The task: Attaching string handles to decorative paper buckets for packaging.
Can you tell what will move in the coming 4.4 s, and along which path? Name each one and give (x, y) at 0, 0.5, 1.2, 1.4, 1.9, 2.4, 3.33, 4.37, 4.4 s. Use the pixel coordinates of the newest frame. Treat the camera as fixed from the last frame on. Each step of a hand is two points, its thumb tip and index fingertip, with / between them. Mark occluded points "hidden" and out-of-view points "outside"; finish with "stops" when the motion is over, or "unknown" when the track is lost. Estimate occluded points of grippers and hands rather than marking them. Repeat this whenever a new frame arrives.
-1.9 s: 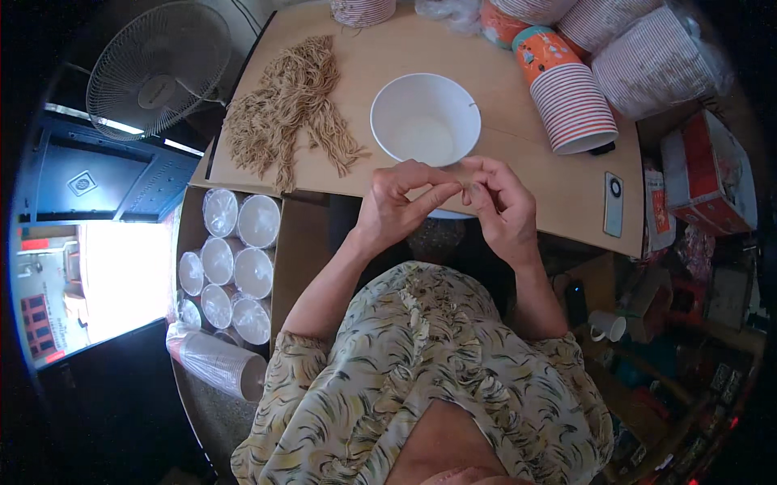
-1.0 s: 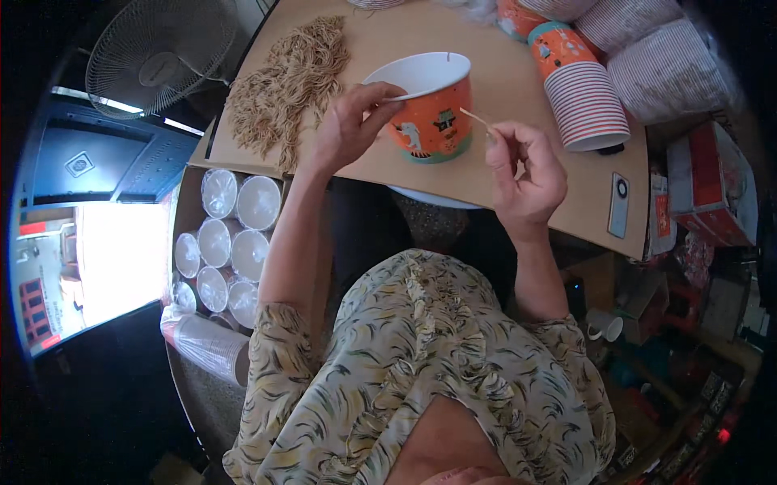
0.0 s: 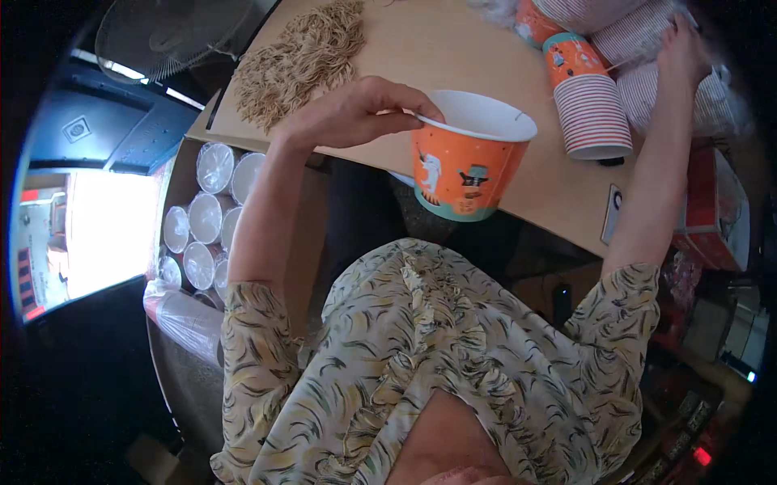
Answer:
orange printed paper bucket: (469, 154) (460, 166) (476, 177) (458, 164) (448, 144) (449, 127) (446, 120) (454, 116) (456, 118)
tan twine string: (622, 64) (588, 26) (540, 66) (524, 81) (478, 124) (468, 134) (461, 137) (511, 147) (516, 144)
left hand: (415, 123)/(435, 118) (430, 120)/(451, 110) (463, 188)/(469, 185) (457, 169)/(450, 160) (428, 122)/(435, 112) (437, 122)/(441, 107) (443, 131)/(443, 119) (442, 154)/(439, 148) (441, 155)/(439, 149)

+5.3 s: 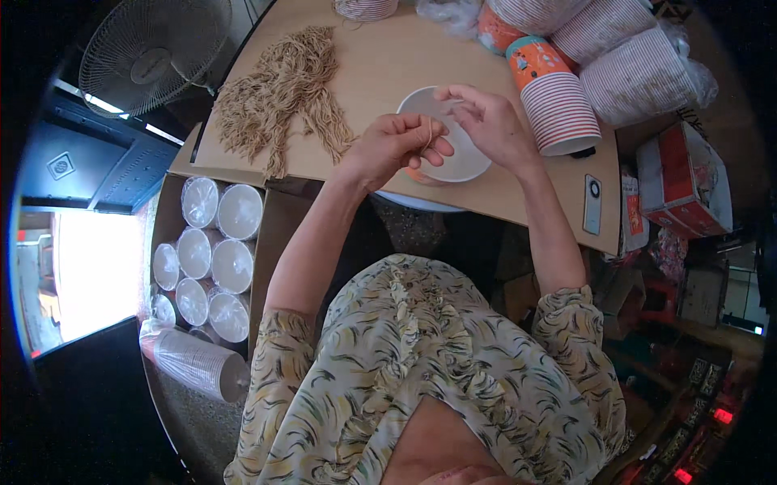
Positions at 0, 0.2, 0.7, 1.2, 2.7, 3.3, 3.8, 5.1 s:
tan twine string: (433, 126) (444, 119) (452, 132) (462, 132) (447, 129) (444, 133) (450, 140) (447, 147)
left hand: (434, 124)/(444, 135) (438, 120)/(450, 132) (447, 133)/(458, 147) (447, 143)/(465, 146) (440, 142)/(439, 129) (431, 138)/(431, 134) (433, 138)/(434, 137) (438, 145)/(437, 145)
right hand: (457, 105)/(445, 92) (478, 123)/(475, 112) (469, 145)/(472, 133) (483, 141)/(484, 130) (453, 126)/(450, 131) (459, 119)/(450, 119) (444, 156)/(452, 147) (449, 155)/(454, 151)

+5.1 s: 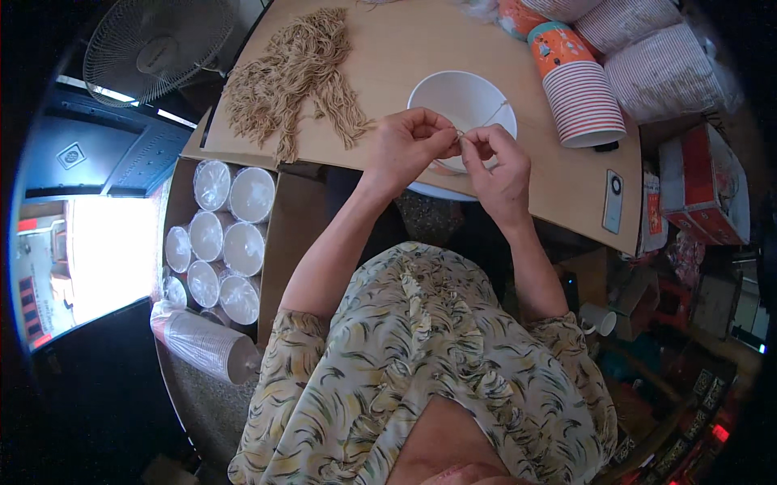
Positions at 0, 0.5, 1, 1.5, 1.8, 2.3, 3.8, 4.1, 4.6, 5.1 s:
right hand: (463, 143)/(468, 139) (462, 144)/(464, 138) (461, 140)/(463, 133) (466, 132)/(463, 131) (466, 131)/(461, 132) (473, 123)/(465, 121) (462, 142)/(457, 131) (468, 133)/(461, 132) stops

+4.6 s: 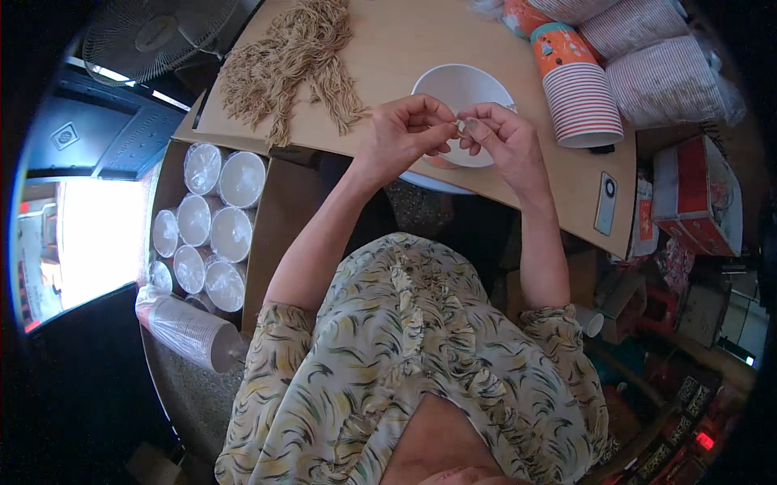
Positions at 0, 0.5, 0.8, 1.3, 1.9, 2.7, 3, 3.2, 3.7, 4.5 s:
orange printed paper bucket: (464, 115) (464, 115) (464, 115) (472, 124) (476, 127) (443, 149) (457, 138) (452, 135) (439, 160) (488, 122)
tan twine string: (460, 125) (462, 124) (462, 122) (451, 142) (437, 168) (403, 129) (409, 120) (438, 128) (391, 158) (370, 160)
left hand: (453, 126)/(451, 122) (451, 127)/(452, 120) (450, 129)/(455, 113) (444, 132)/(460, 105) (435, 131)/(435, 125) (400, 113)/(410, 105) (389, 91)/(408, 89) (369, 79)/(406, 88) (319, 85)/(388, 75) (306, 98)/(357, 89)
right hand: (470, 123)/(463, 120) (469, 123)/(465, 124) (474, 119)/(470, 120) (482, 116)/(481, 118) (495, 138)/(499, 136) (429, 130)/(432, 119) (463, 62)/(463, 58) (495, 66)/(497, 56) (516, 162)/(482, 142) (573, 135)/(542, 68)

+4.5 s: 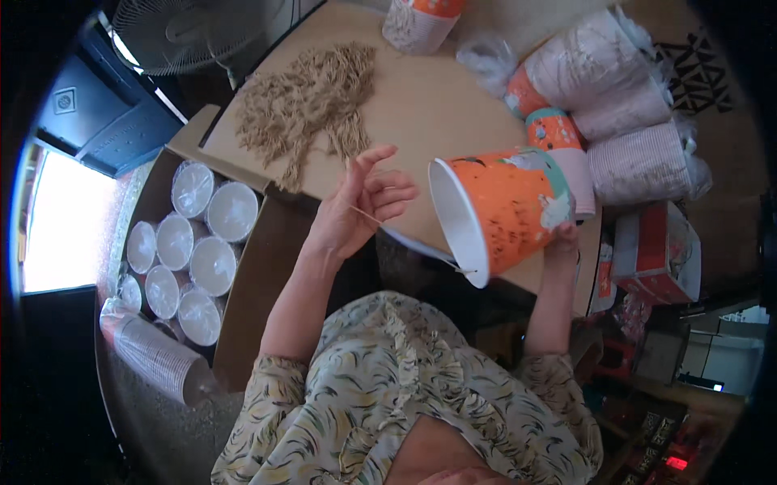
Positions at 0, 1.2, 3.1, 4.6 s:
orange printed paper bucket: (500, 212) outside hidden hidden
tan twine string: (395, 230) outside hidden hidden
orange printed paper bucket: hidden hidden (573, 216) (470, 175)
left hand: (346, 160)/(390, 162) (429, 209)/(428, 203) (567, 213)/(571, 204) (353, 170)/(348, 169)
right hand: (561, 224)/(538, 161) outside (567, 227)/(565, 221) (418, 273)/(421, 262)

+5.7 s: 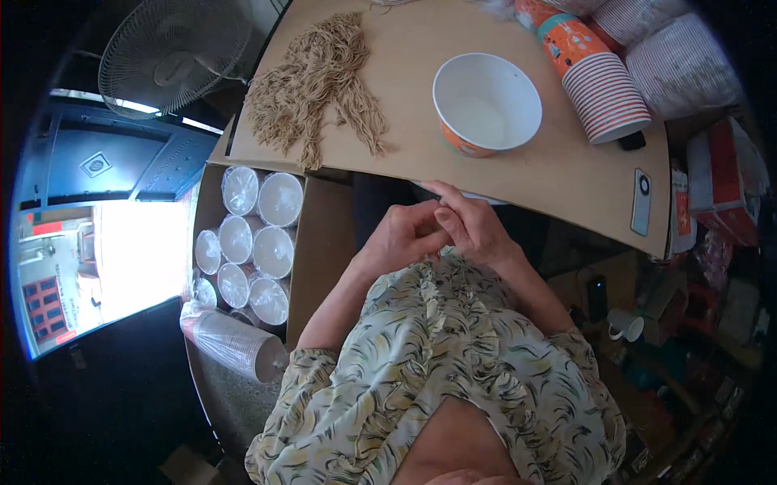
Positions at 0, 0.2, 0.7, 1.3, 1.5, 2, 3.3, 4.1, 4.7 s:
orange printed paper bucket: (486, 105) (486, 105) (486, 105) (486, 105) (466, 108) (445, 138) (438, 149) stops
tan twine string: hidden hidden (475, 243) (680, 159) (650, 148) (472, 110) (440, 129) stops
left hand: (446, 237)/(447, 230) (445, 240)/(445, 235) (467, 244)/(465, 241) (437, 126)/(450, 111) (438, 118)/(441, 105) (408, 120)/(420, 112) (402, 120)/(418, 125) (404, 136)/(411, 131) (407, 137)/(415, 132)
right hand: (434, 216)/(431, 189) (454, 231)/(461, 223) (480, 250)/(481, 250) (675, 176)/(674, 167) (659, 150)/(659, 141) (477, 120)/(480, 114) (445, 138)/(450, 134) stops

